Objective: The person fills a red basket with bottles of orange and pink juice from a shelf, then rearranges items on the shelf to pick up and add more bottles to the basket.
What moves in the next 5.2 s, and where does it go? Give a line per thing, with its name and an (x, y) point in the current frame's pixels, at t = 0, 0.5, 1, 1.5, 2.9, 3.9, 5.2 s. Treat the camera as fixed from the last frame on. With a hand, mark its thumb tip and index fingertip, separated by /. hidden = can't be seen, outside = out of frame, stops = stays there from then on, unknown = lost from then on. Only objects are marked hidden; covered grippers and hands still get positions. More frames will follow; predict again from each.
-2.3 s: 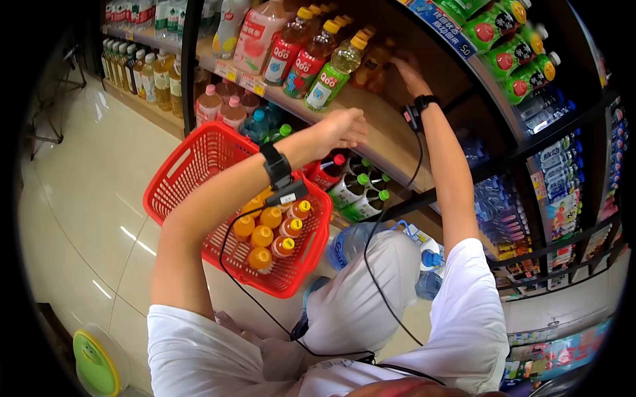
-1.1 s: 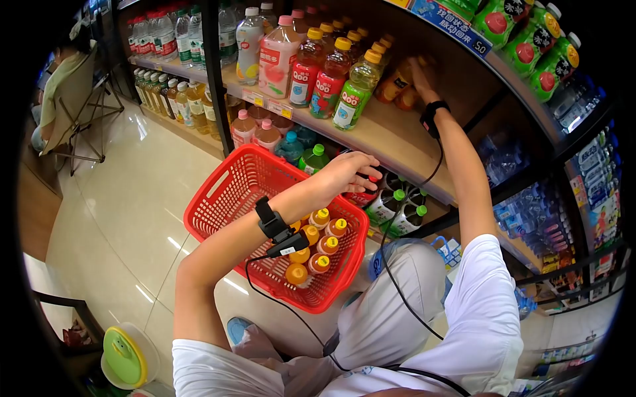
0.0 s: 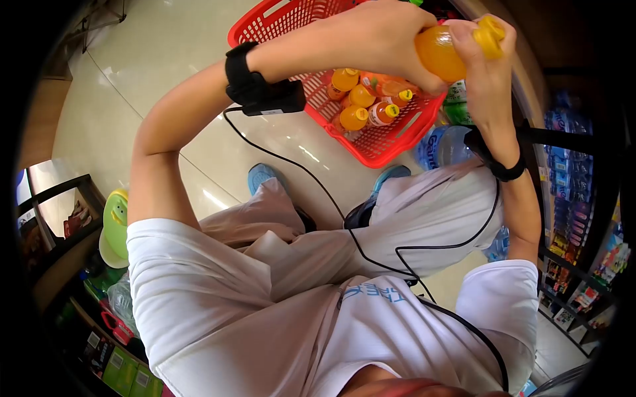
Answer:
orange juice bottle: (437, 54) (343, 79) (335, 95) (332, 101) (327, 95) stops
orange juice bottle: hidden (411, 85) (381, 127) (366, 136) (363, 132) stops
left hand: (445, 85)/(428, 48) (335, 96)/(352, 71) (332, 112)/(335, 95) (332, 115)/(335, 101) (367, 85)/(358, 82) (367, 75)/(351, 81) (368, 45)/(369, 63)
right hand: (457, 33)/(452, 21) (425, 67)/(411, 46) (392, 128)/(381, 107) (389, 142)/(380, 134) (393, 68)/(392, 57) (393, 69)/(390, 58) (406, 50)/(406, 42)

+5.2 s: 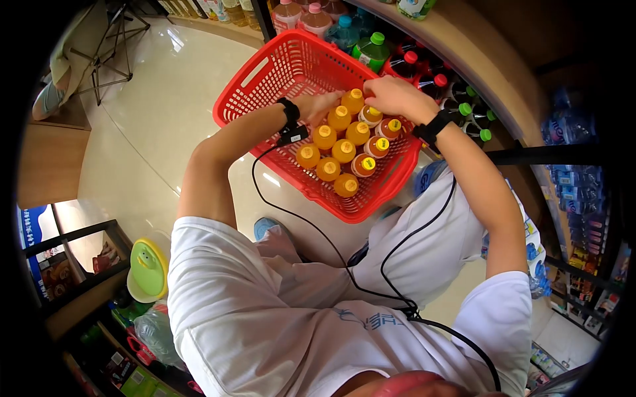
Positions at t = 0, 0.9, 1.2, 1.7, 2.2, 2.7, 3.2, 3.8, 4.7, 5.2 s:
green Qoo bottle: (415, 8) (415, 8) (415, 8) (415, 8) outside outside outside (344, 44) (297, 98) (316, 98)
green Qoo bottle: hidden hidden outside outside outside outside outside (482, 8) (324, 82) (329, 88)
left hand: (344, 95)/(350, 111) (334, 107)/(342, 129) (331, 106)/(330, 126) outside/(367, 7) outside outside outside (338, 8)/outside (307, 97)/(295, 87) (324, 104)/(315, 94)
right hand: (371, 99)/(373, 89) (384, 100)/(382, 87) (380, 89)/(379, 78) outside outside outside outside outside (326, 77)/(325, 67) (332, 82)/(326, 75)

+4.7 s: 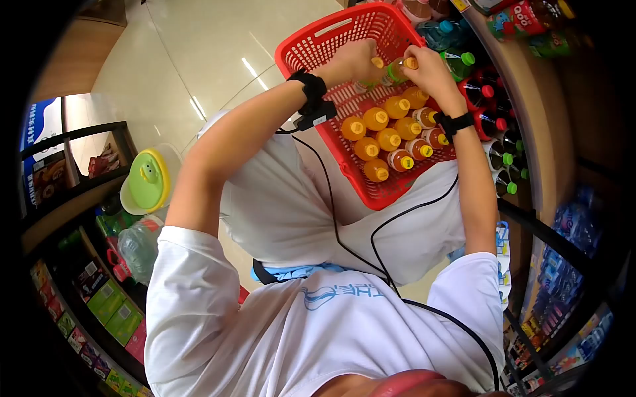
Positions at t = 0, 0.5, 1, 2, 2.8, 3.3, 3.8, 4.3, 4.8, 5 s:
green Qoo bottle: (370, 75) (384, 85) (402, 77) (385, 83) stops
green Qoo bottle: (399, 70) (399, 76) (414, 68) (400, 72) stops
green Qoo bottle: hidden hidden hidden (571, 53) (563, 131) (348, 78) (348, 102) (343, 107) stops
green Qoo bottle: hidden hidden hidden hidden (568, 123) (368, 77) (363, 90) stops
left hand: (378, 78)/(369, 61) (390, 90)/(385, 76) (393, 93)/(402, 82) unknown

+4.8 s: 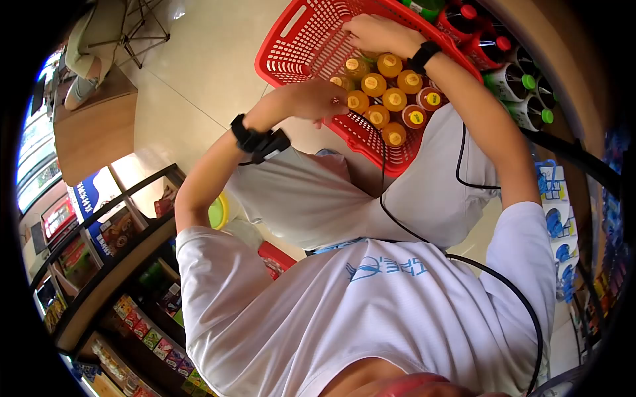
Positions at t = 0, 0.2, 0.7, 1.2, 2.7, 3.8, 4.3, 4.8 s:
red Qoo peach bottle: hidden hidden hidden hidden hidden (316, 18) (341, 31) (338, 36)
red Qoo bottle: hidden hidden hidden hidden hidden outside (355, 17) (351, 23)
left hand: (346, 114)/(338, 114) (309, 152)/(311, 149) (251, 120)/(260, 126) outside unknown
right hand: (352, 38)/(353, 33) (359, 33)/(359, 27) (379, 6)/(376, 8) outside unknown

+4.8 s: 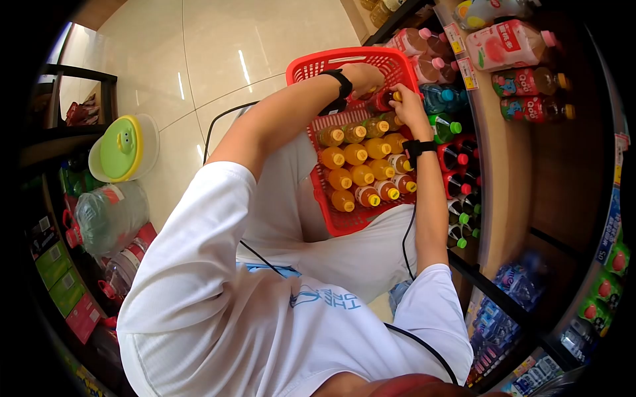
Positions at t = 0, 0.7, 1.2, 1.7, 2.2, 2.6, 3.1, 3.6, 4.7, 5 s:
red Qoo peach bottle: (360, 97) (356, 104) (356, 103) (355, 93) (357, 95) (367, 104) (368, 111) (372, 102) (374, 108) (374, 108)
bunch of red Qoo bottles: (530, 95) (530, 95) (530, 95) (530, 95) (530, 95) (530, 95) (530, 95) (530, 95) (519, 83) (515, 76)
left hand: (350, 96)/(373, 90) (356, 98)/(372, 102) (369, 107)/(363, 97) (358, 90)/(364, 86) (368, 88)/(362, 84) (370, 97)/(369, 92) (373, 106)/(382, 100) (385, 104)/(381, 95) (564, 111)/(568, 109) (550, 95)/(563, 100)
right hand: (391, 98)/(393, 89) (387, 95)/(392, 88) (389, 99)/(391, 92) (390, 97)/(392, 88) (390, 97)/(393, 90) (390, 98)/(393, 92) (393, 101)/(394, 93) (463, 85)/(465, 91) (536, 118)/(545, 117) (532, 113)/(537, 110)

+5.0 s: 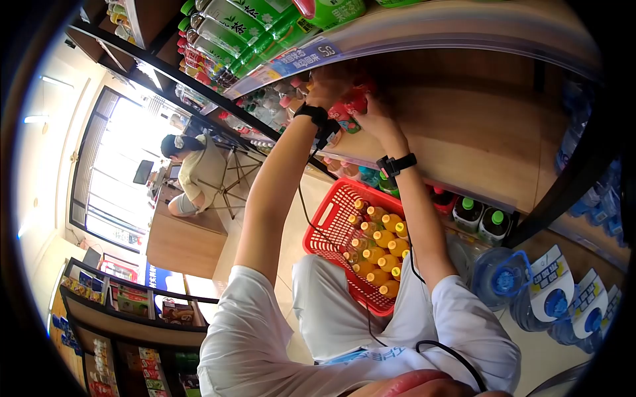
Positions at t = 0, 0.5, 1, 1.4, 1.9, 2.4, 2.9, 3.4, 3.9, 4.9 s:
bunch of red Qoo bottles: (350, 105) (347, 115) (310, 193) (248, 242) (276, 242) (321, 220) (342, 238) (346, 242) (349, 244) (351, 238)
left hand: (346, 81)/(353, 60) (338, 79)/(334, 70) (291, 160)/(278, 155) (219, 219)/(208, 205) (251, 230)/(235, 215) (308, 210)/(298, 203) (335, 228)/(326, 219) (340, 241)/(334, 223) (338, 246)/(336, 228) (343, 246)/(343, 245)
right hand: (350, 113)/(363, 94) (357, 98)/(363, 80) (289, 176)/(286, 156) (227, 242)/(222, 215) (257, 234)/(257, 216) (314, 214)/(315, 200) (333, 232)/(334, 219) (343, 237)/(343, 232) stops

